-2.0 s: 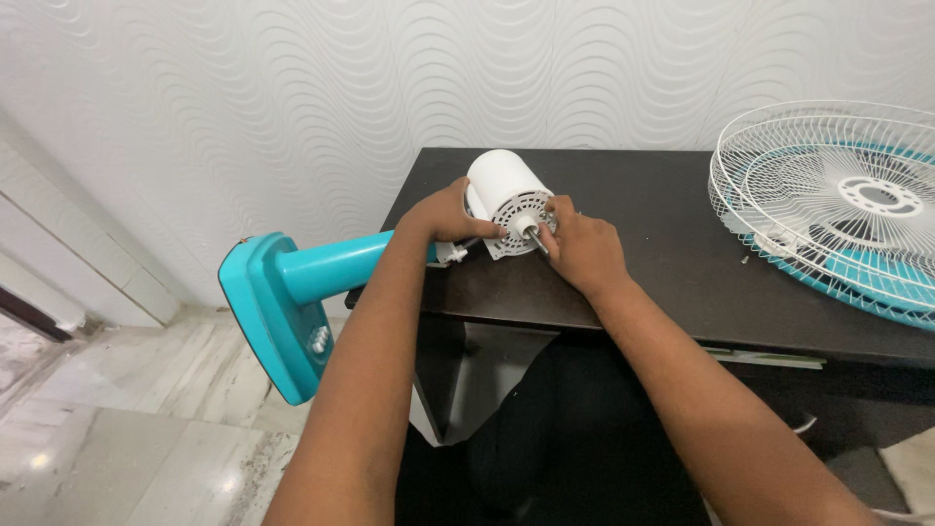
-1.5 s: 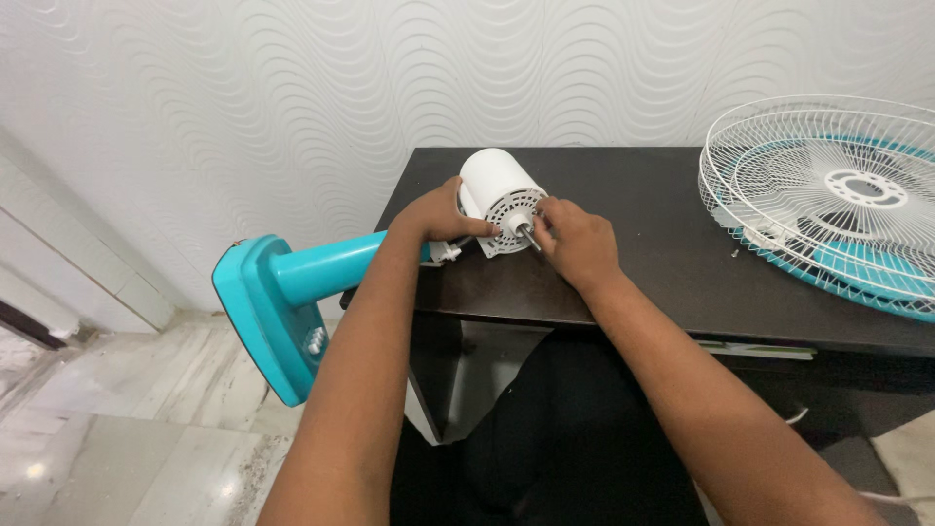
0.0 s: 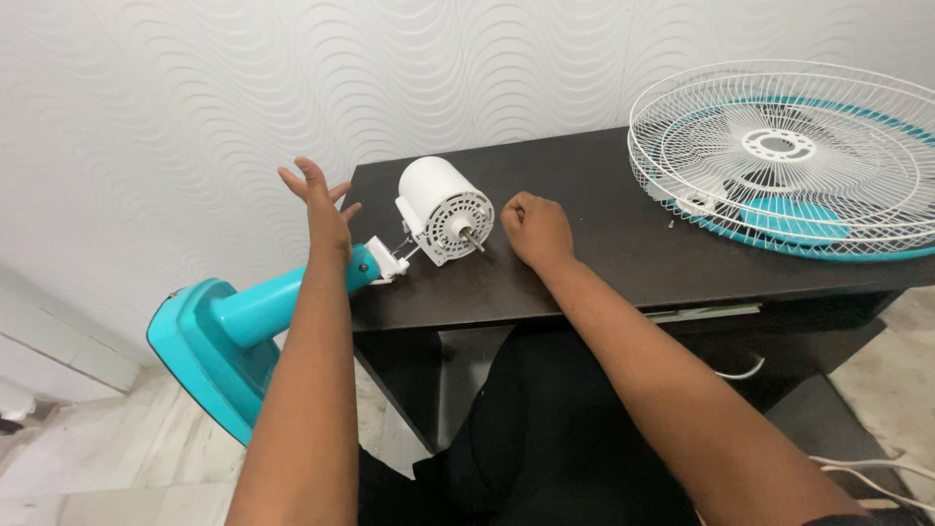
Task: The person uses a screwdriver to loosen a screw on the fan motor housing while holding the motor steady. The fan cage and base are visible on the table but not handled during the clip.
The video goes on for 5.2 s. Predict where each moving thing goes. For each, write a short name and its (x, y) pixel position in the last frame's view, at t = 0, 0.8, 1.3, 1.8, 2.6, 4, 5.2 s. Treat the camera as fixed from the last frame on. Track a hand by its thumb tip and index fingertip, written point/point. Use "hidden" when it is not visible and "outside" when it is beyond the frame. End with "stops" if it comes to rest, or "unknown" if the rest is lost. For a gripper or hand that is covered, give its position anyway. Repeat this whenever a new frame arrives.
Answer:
left hand: (302, 163)/(282, 167) (377, 156)/(385, 172) (387, 159)/(400, 182) (388, 163)/(399, 185) (389, 161)/(403, 189) (423, 194)/(409, 192) (423, 191)/(409, 198)
right hand: (510, 211)/(509, 214) (560, 209)/(553, 204) (647, 226)/(651, 222) (636, 243)/(640, 239) (606, 279)/(610, 266) (583, 275)/(630, 247) (633, 251)/(665, 221)

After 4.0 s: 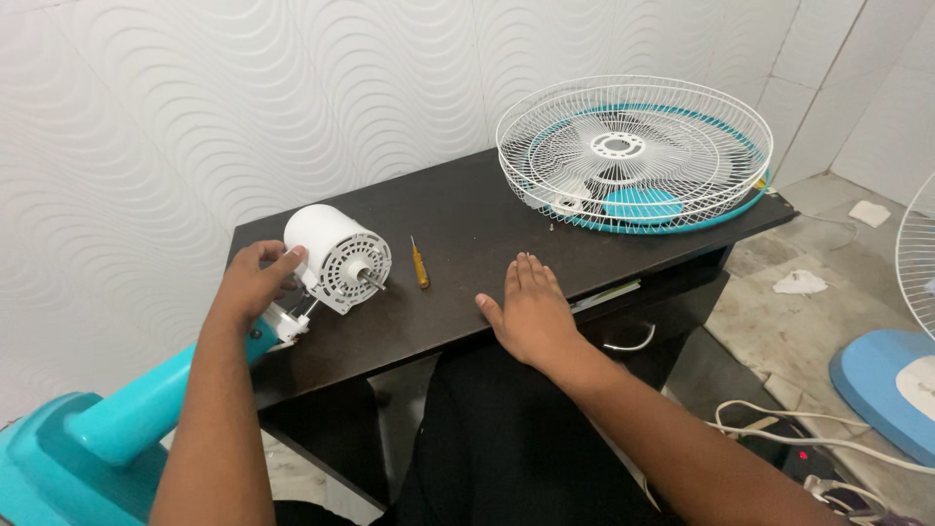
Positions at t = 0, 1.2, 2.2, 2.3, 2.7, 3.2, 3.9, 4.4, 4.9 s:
yellow-handled screwdriver: (419, 264) (419, 264) (419, 264) (419, 264) (419, 264) (405, 266) (383, 289) stops
small metal screw: hidden hidden (549, 227) (549, 222) (532, 236) stops
left hand: (300, 250)/(286, 250) (300, 247)/(287, 256) (298, 245)/(291, 273) (298, 246)/(291, 273) (294, 249)/(281, 265) (319, 284)/(270, 239) (326, 274)/(261, 255) (331, 261)/(275, 262) (332, 259)/(279, 255)
right hand: (481, 298)/(517, 262) (522, 264)/(543, 231) (522, 273)/(544, 235) (521, 273)/(546, 235) (515, 279)/(534, 246) (394, 297)/(398, 262) (396, 289)/(392, 292) stops

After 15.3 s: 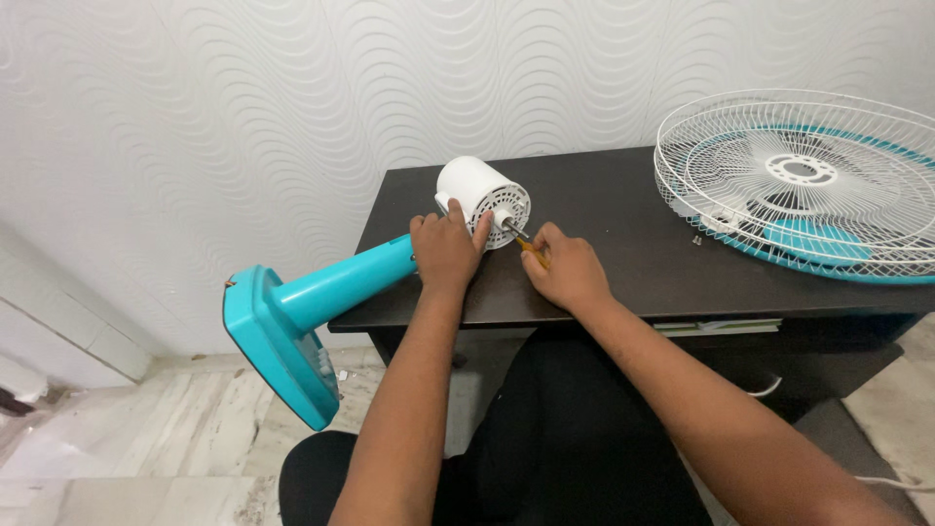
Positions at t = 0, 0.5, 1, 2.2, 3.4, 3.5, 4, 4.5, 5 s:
right hand: (524, 251)/(539, 249) (526, 252)/(538, 247) (528, 249)/(537, 246) (526, 247)/(537, 246) (532, 233)/(541, 240) (536, 233)/(541, 238) (531, 243)/(540, 230) (532, 248)/(537, 235) (535, 250)/(546, 241)

